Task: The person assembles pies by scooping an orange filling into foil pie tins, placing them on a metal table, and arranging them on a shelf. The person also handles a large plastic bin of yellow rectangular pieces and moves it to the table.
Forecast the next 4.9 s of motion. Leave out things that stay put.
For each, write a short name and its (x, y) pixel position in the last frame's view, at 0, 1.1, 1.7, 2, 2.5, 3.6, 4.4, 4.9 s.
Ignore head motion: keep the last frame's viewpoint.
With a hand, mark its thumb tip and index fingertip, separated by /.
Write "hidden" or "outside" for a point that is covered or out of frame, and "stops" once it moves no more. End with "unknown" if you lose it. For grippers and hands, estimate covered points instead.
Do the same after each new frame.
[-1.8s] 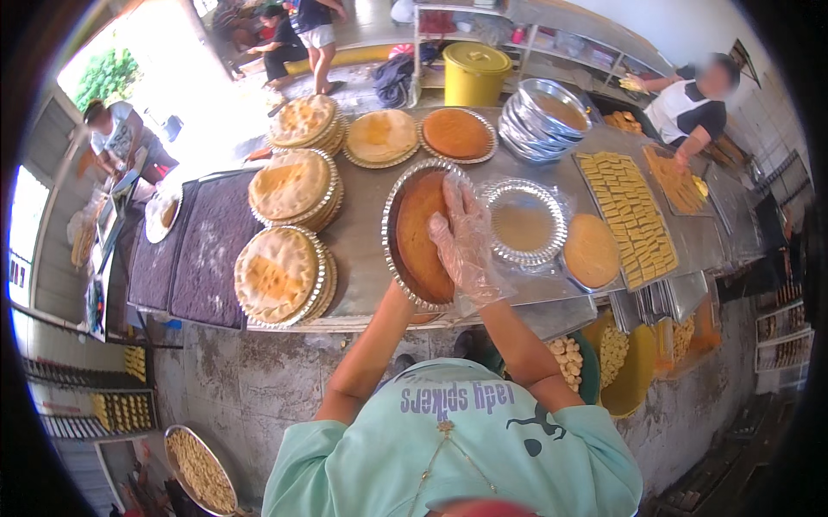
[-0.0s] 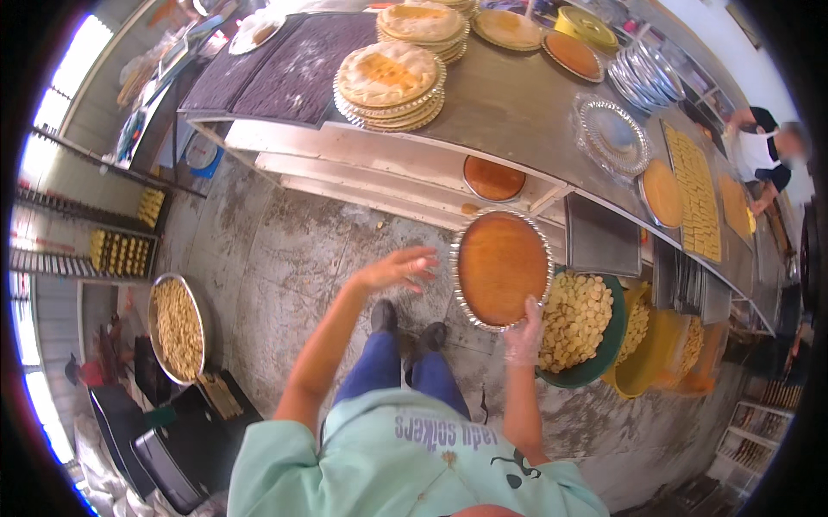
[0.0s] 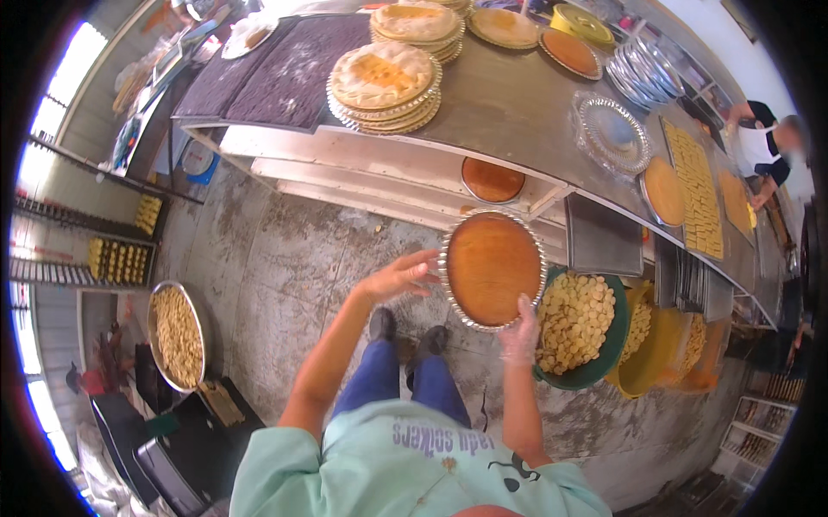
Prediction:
round cake on fluted foil plate: (493, 269) (490, 193) (520, 140) (518, 120) (497, 128) hidden hidden hidden
round golden cake: (493, 178) hidden (496, 165) (465, 174) (464, 179) (553, 140) (582, 134) (604, 151)
round metal cake pan: (493, 182) hidden (493, 169) (464, 177) (463, 181) (553, 126) (584, 124) (605, 122)
left hand: (422, 260)/(425, 250) (463, 202)/(465, 179) (466, 168)/(464, 158) (436, 176)/(438, 167) (436, 186)/(435, 182) (544, 153)/(540, 131) (581, 138)/(576, 120) (605, 148)/(603, 130)
right hand: (524, 300)/(519, 287) (507, 219)/(513, 209) (528, 142)/(535, 139) (521, 122)/(531, 117) (507, 136)/(515, 121) (574, 128)/(581, 118) (584, 131)/(597, 107) (617, 133)/(602, 122)

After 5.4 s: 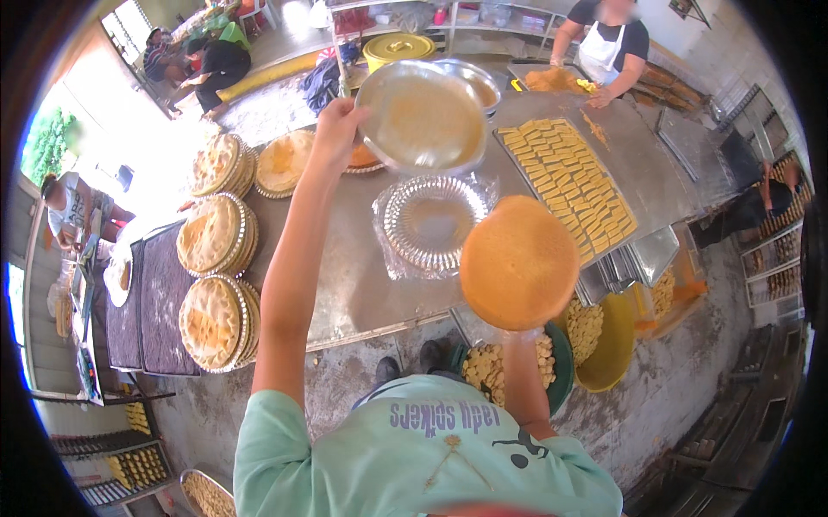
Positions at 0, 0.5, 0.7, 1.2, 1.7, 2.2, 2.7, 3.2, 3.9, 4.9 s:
round golden cake: (519, 262) (518, 278) (503, 272) (478, 258) (444, 241) (401, 220) (374, 316) (356, 401) (350, 325) (371, 325)
round metal cake pan: (420, 118) (458, 80) stops
fluted foil plate: (436, 222) (436, 222) (436, 222) (436, 219) (431, 209) (391, 223) (368, 317) (353, 403) (346, 330) (371, 328)
left hand: (370, 110)/(369, 108) (424, 65)/(412, 65) (417, 74)/(406, 73) (416, 199)/(407, 182) (416, 185)/(413, 170) (416, 281)/(402, 252) (343, 352)/(353, 329) (313, 438)/(322, 435) (321, 403)/(318, 391) (350, 407)/(349, 386)
right hand: (535, 264)/(515, 245) (534, 277)/(518, 263) (521, 268)/(504, 254) unknown

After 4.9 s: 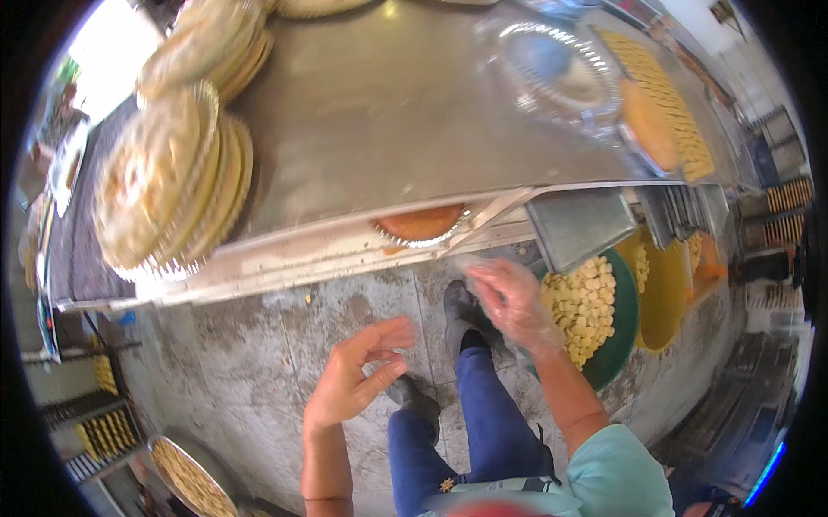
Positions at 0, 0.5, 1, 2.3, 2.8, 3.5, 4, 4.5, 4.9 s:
round pale golden cake: (649, 125) (649, 125) (641, 129) (497, 20) (574, 94) (666, 154) (660, 135) (637, 122) (638, 117)
round metal cake pan: (643, 132) (643, 132) (636, 132) (469, 11) outside outside outside outside outside
fluted foil plate: (559, 71) (559, 71) (559, 71) (559, 71) (559, 71) (559, 71) (559, 71) (559, 70) (573, 55)
left hand: (407, 361)/(406, 317) (617, 167)/(604, 162) (621, 157)/(610, 159) (493, 58)/(461, 62) (601, 8)/outside outside outside (506, 64)/(490, 41) (514, 53)/(511, 23)
right hand: (485, 277)/(478, 265) (661, 159)/(674, 150) (654, 149)/(663, 142) (504, 47)/(495, 25) (574, 80)/(539, 54) (680, 174)/(656, 152) (676, 153)/(650, 130) (667, 133)/(637, 109) (665, 122)/(633, 95)

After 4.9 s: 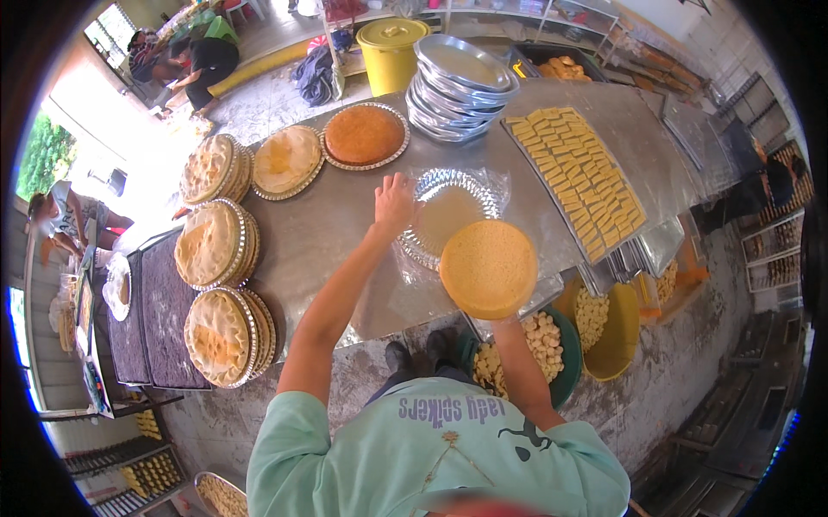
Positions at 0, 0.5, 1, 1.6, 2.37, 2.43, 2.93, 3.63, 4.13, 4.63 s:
round pale golden cake: (488, 269) (482, 248) (369, 293) (391, 378) (290, 429) (289, 426) (229, 383) (171, 268) (163, 264) hidden
fluted foil plate: (448, 218) (478, 252) (352, 315) (374, 394) (274, 443) (273, 440) (223, 419) (169, 296) (162, 292) hidden
left hand: (420, 203)/(414, 176) (474, 279)/(480, 241) (344, 284)/(381, 267) (337, 397)/(361, 374) (289, 464)/(283, 444) (290, 458)/(282, 442) (259, 447)/(249, 434) (269, 436)/(265, 431) (269, 436)/(266, 430) (270, 445)/(264, 435)
right hand: (527, 253)/(500, 235) (514, 248)/(485, 228) (446, 263)/(471, 217) (427, 355)/(417, 346) (313, 413)/(313, 404) (307, 411)/(307, 402) (241, 384)/(240, 377) (170, 262)/(170, 258) (170, 262)/(171, 256) (234, 418)/(234, 416)

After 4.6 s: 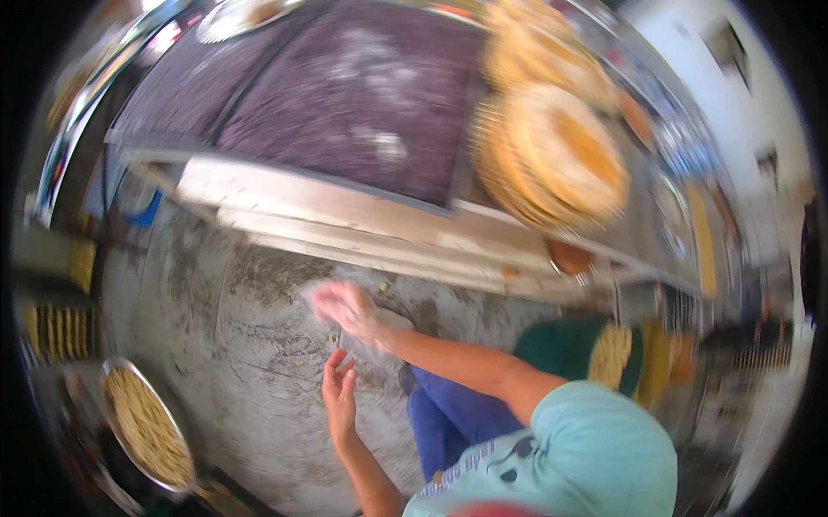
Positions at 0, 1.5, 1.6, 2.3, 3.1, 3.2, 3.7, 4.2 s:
left hand: (354, 375)/(339, 354) (654, 434)/(651, 427) (657, 434)/(655, 428) (696, 415)/(694, 412) (677, 379)/(671, 372) (663, 370)/(656, 364) (647, 361)/(640, 356) (648, 363)/(643, 360)
right hand: (316, 304)/(314, 301) (683, 440)/(682, 437) (684, 438)/(683, 434) (682, 448)/(680, 447) (684, 395)/(683, 393) (679, 391)/(677, 390) (663, 388)/(663, 384) (663, 397)/(663, 392)

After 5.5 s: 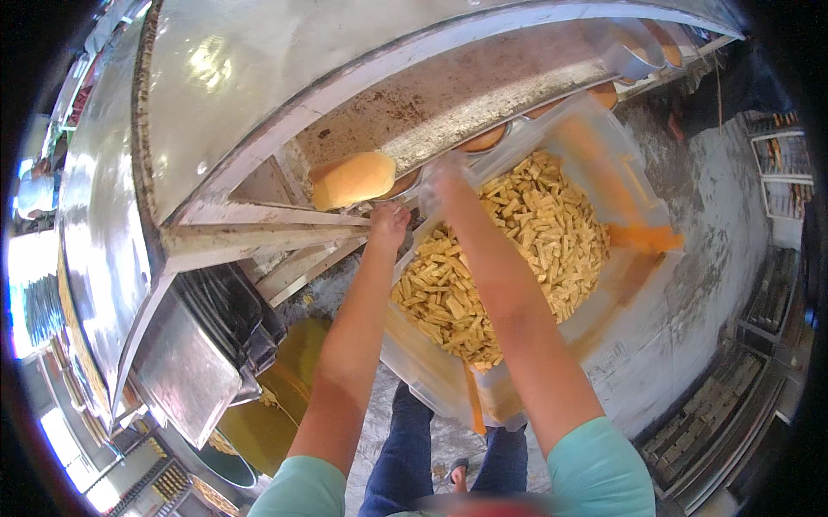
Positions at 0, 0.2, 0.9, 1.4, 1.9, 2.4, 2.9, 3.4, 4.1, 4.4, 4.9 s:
cake in round metal pan: (481, 137) (481, 137) (477, 147) (474, 155) (502, 249) (601, 357) outside (125, 472) (130, 468) (119, 450) (100, 447)
cake in round metal pan: (399, 184) (403, 186) hidden hidden (396, 198) (457, 382) hidden outside (110, 406) (108, 387) (94, 442)
left hand: (393, 203)/(394, 198) (395, 201)/(397, 200) (388, 194)/(391, 196) (382, 177)/(381, 177) (382, 194)/(380, 192) (423, 328)/(425, 321) outside outside (124, 413)/(124, 407) (125, 396)/(129, 390) (129, 452)/(130, 435)
right hand: (426, 142)/(435, 131) (450, 114)/(458, 109) (473, 93)/(479, 89) (499, 154)/(501, 143) (546, 285)/(550, 261) (636, 398)/(646, 362) outside (159, 504)/(151, 477) (147, 489)/(135, 456) (142, 473)/(134, 446) (113, 465)/(101, 436)

